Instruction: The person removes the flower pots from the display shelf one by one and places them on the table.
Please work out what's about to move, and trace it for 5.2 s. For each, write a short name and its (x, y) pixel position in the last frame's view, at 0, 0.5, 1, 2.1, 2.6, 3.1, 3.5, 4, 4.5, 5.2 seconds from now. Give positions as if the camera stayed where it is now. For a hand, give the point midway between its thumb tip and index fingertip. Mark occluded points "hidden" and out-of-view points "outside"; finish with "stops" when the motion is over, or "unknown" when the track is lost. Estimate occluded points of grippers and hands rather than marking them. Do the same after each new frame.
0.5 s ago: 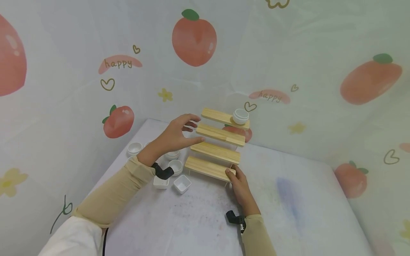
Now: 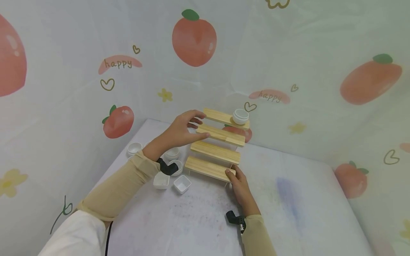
left hand: (206, 126) (213, 124) (220, 124) (229, 120) (233, 119) (236, 119) (237, 118) (239, 115) stops

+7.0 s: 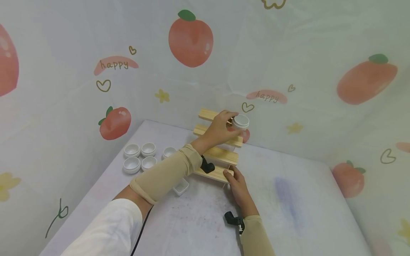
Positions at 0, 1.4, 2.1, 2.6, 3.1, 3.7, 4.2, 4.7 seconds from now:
round white ceramic flower pot: (241, 123) (233, 127) (231, 130) (228, 132) (226, 134) (224, 137) (221, 139) (219, 141)
left hand: (240, 123) (233, 127) (230, 130) (227, 132) (226, 134) (223, 138) (221, 140) (218, 142)

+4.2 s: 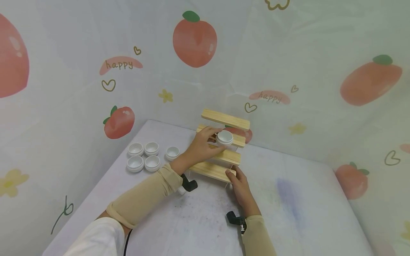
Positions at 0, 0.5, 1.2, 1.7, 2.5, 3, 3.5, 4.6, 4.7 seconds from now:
round white ceramic flower pot: (224, 139) (222, 141) (218, 143) (216, 144) (212, 146) (207, 147) (204, 147) (195, 149) (194, 150)
left hand: (223, 139) (221, 142) (216, 145) (215, 146) (211, 147) (206, 148) (202, 149) (193, 151) (192, 152)

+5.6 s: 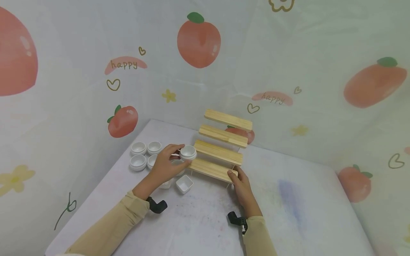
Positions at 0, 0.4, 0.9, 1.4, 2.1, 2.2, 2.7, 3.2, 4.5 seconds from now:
round white ceramic flower pot: (188, 154) (184, 155) (179, 155) (173, 154) (163, 157) (162, 158) (154, 160) (150, 165) (147, 176)
left hand: (186, 155) (182, 156) (176, 157) (170, 157) (160, 160) (158, 160) (151, 162) (146, 168) (143, 180)

